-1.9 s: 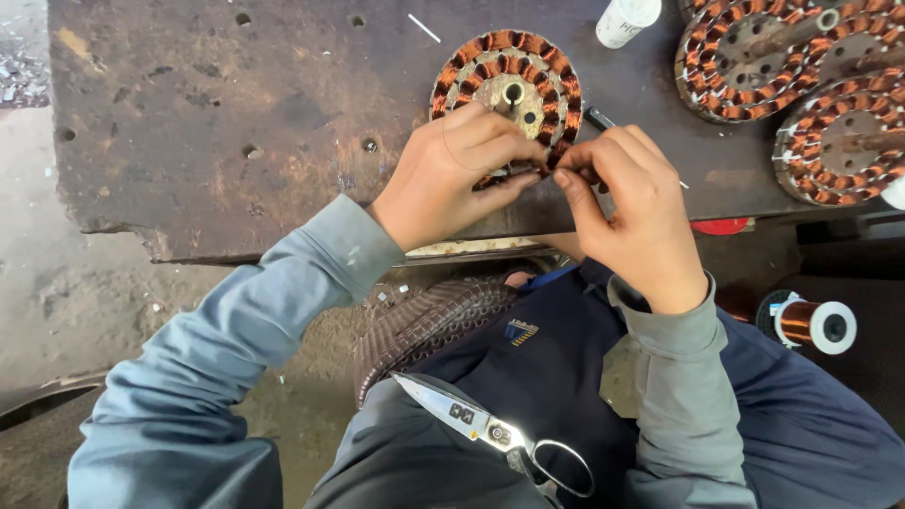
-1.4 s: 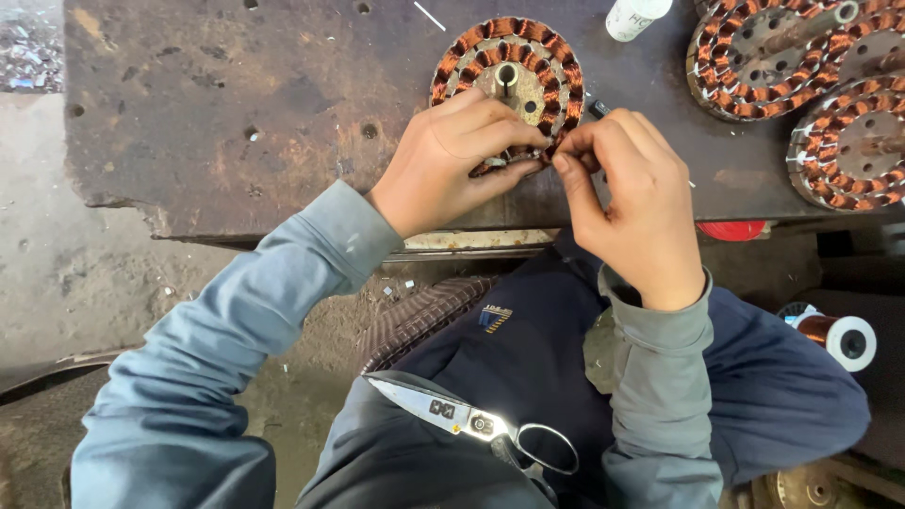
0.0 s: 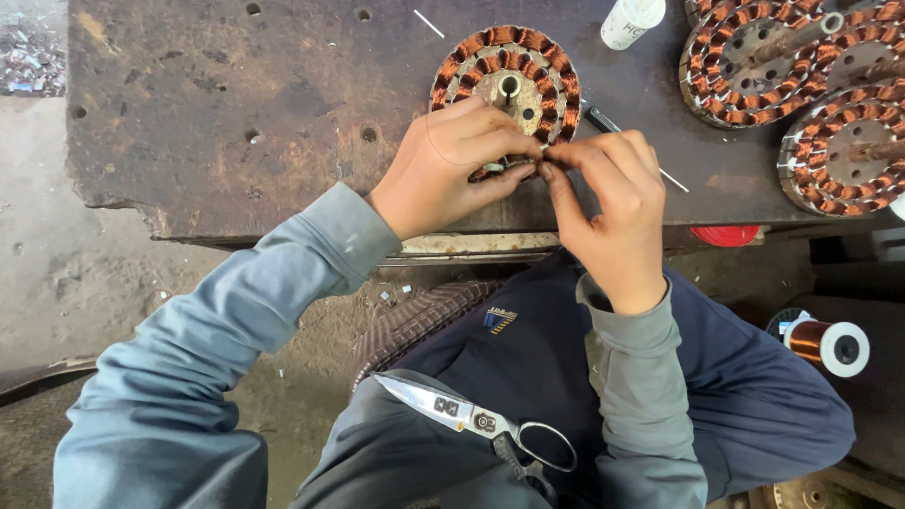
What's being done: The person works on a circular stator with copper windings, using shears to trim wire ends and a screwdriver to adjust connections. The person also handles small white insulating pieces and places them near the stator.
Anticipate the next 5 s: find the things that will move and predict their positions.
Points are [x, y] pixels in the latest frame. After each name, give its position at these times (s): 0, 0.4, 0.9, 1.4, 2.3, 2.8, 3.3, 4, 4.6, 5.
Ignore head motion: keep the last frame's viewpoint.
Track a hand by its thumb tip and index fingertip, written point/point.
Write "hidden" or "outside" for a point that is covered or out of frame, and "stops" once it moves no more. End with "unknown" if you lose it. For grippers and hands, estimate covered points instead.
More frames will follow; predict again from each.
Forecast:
left hand: [522, 174]/[530, 149] [524, 174]/[533, 153] [530, 176]/[531, 159] [534, 181]/[534, 167] [529, 184]/[529, 170] [525, 178]/[532, 157] [528, 178]/[532, 156] [526, 186]/[535, 160] [515, 189]/[524, 169] [513, 188]/[521, 172]
right hand: [550, 168]/[555, 152] [553, 172]/[559, 165] [570, 176]/[571, 169] [571, 189]/[576, 184] [650, 183]/[667, 166] [554, 181]/[559, 174] [563, 184]/[572, 187] [548, 186]/[565, 176] [563, 202]/[577, 192] [557, 207]/[570, 202]

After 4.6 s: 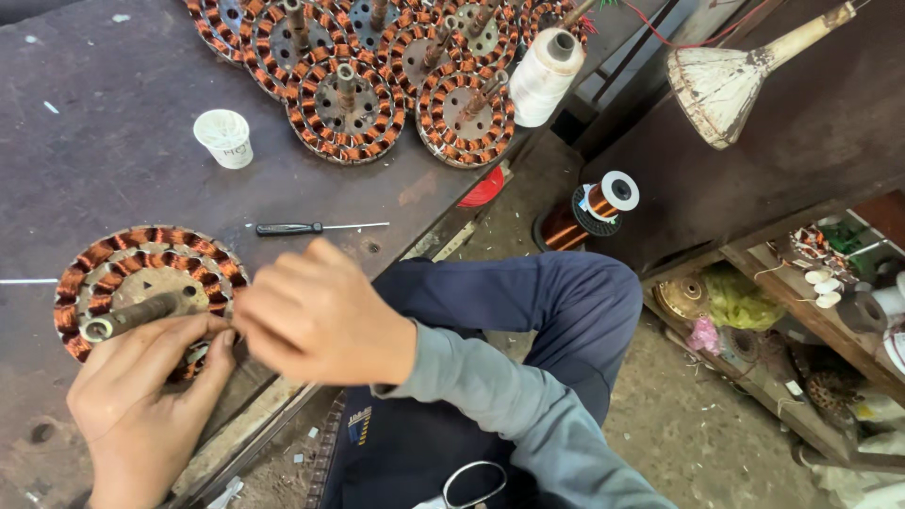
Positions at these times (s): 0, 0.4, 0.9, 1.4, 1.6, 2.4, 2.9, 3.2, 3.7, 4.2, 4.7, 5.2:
right hand: [253, 329]/[252, 316] [262, 330]/[265, 319] [267, 339]/[253, 293] [249, 329]/[246, 316] [252, 348]/[246, 336] [340, 301]/[346, 283] [248, 324]/[231, 304] [254, 316]/[250, 312] [245, 310]/[240, 298] [248, 330]/[249, 317] [251, 367]/[228, 340] [240, 316]/[238, 299]

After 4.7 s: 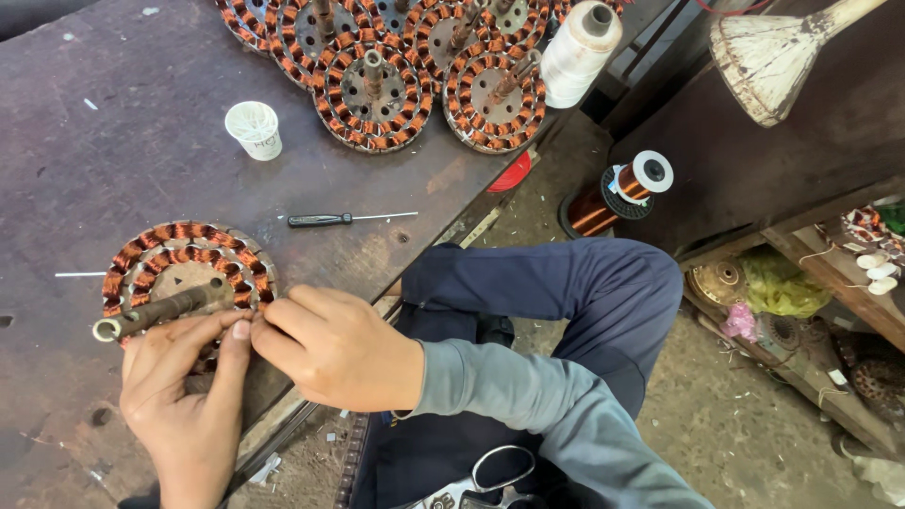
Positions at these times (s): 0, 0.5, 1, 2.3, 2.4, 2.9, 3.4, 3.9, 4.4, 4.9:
large metal shears: [464, 493] [464, 493] [464, 493] [464, 493] [464, 493] [464, 493] [464, 493] [464, 493] [454, 501] [438, 489]
right hand: [282, 359]/[260, 333] [270, 309]/[268, 292] [263, 346]/[257, 336] [258, 307]/[253, 291] [261, 324]/[255, 305] [262, 353]/[246, 336] [271, 329]/[264, 310] [262, 325]/[272, 307] [530, 502]/[495, 465] [507, 490]/[480, 465]

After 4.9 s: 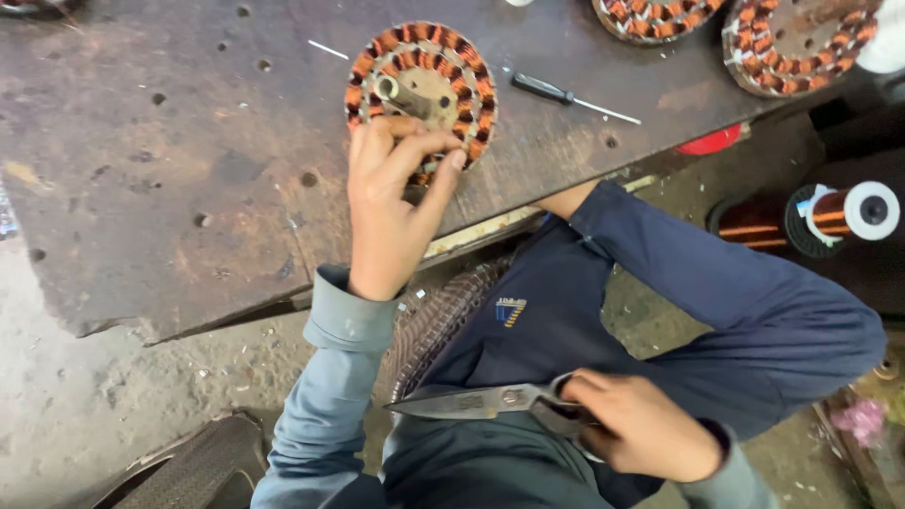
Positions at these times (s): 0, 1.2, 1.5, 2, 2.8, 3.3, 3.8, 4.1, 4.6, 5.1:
copper-wound stator with shaft: [421, 103] [419, 108] [419, 108] [419, 107] [415, 115] [415, 113] [408, 106] [407, 107] [412, 112] [411, 129]
large metal shears: [509, 399] [550, 259] [550, 263] [602, 355] [557, 424] stops
left hand: [456, 158]/[449, 143] [455, 165]/[446, 150] [457, 166]/[448, 148] [451, 160]/[440, 147] [448, 156]/[441, 149] [440, 153]/[439, 147] [434, 145]/[418, 144] [410, 137]/[401, 136] [414, 161]/[361, 119] [425, 239]/[412, 232]
right hand: [585, 438]/[572, 403] [531, 318]/[585, 315] [531, 320]/[581, 321] [606, 411]/[647, 398] [578, 379]/[570, 357] [466, 160]/[457, 135] [471, 150]/[460, 132] [465, 161]/[465, 142] [485, 160]/[496, 150] [490, 271]/[498, 282]

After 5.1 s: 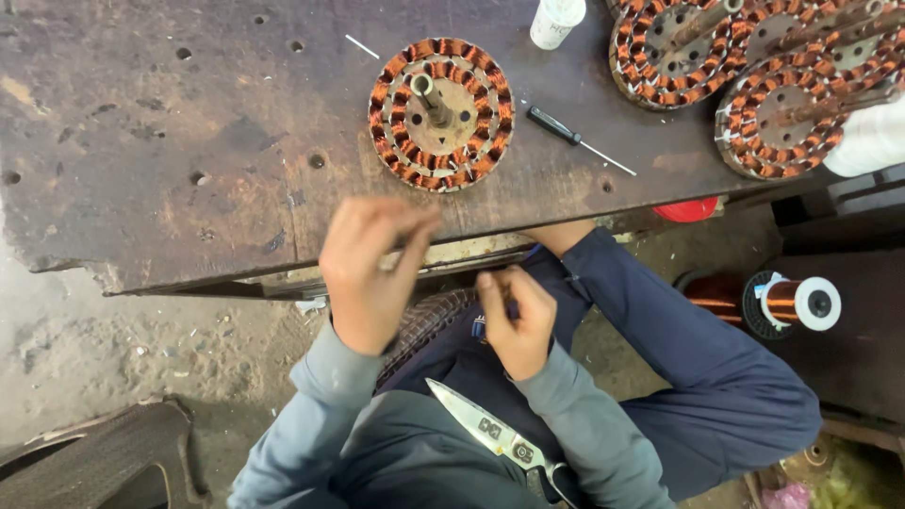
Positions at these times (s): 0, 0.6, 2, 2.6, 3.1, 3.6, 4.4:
left hand: [436, 222]/[427, 211] [442, 295]/[451, 250] [440, 222]/[449, 194] [438, 217]/[450, 191] [445, 215]/[442, 199] [444, 214]/[442, 198] [434, 202]/[430, 176]
right hand: [483, 273]/[488, 286] [449, 222]/[452, 216] [470, 203]/[477, 196] [456, 217]/[463, 209] [462, 207]/[464, 199] [456, 208]/[457, 196] [491, 188]/[494, 180]

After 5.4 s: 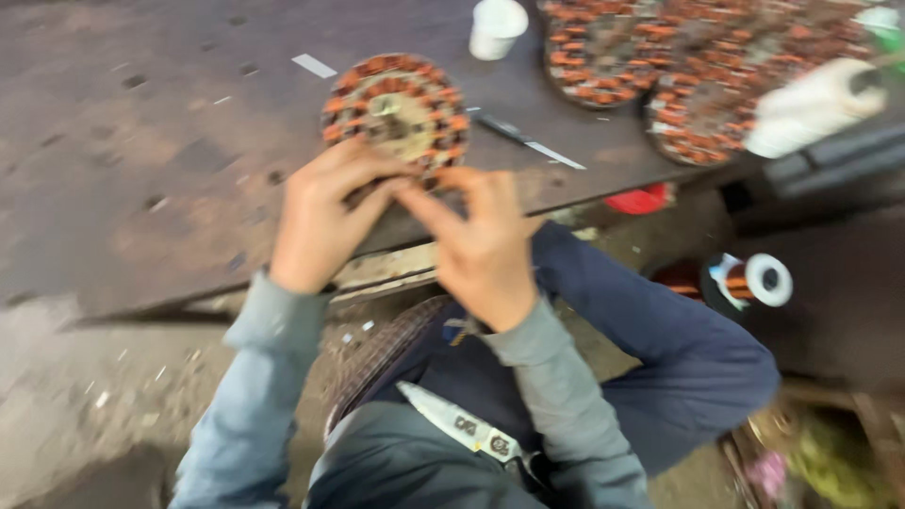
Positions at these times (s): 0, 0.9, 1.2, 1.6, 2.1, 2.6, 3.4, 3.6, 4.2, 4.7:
copper-wound stator with shaft: [396, 124] [415, 123] [413, 122] [412, 124] [414, 125] [410, 127] [409, 120] [397, 122] [390, 125] [388, 128]
left hand: [395, 186]/[404, 166] [417, 190]/[418, 173] [411, 183]/[414, 177] [408, 180]/[416, 169] [409, 184]/[414, 173] [411, 187]/[414, 174] [409, 183]/[409, 176] [400, 177]/[401, 171] [411, 183]/[404, 167] [398, 183]/[392, 173]
right hand: [451, 230]/[407, 185] [444, 208]/[449, 185] [448, 194]/[457, 178] [428, 207]/[437, 191] [437, 195]/[450, 181] [440, 193]/[452, 183] [433, 191]/[441, 178] [436, 186]/[444, 175] [440, 176]/[442, 154] [429, 168]/[431, 170]

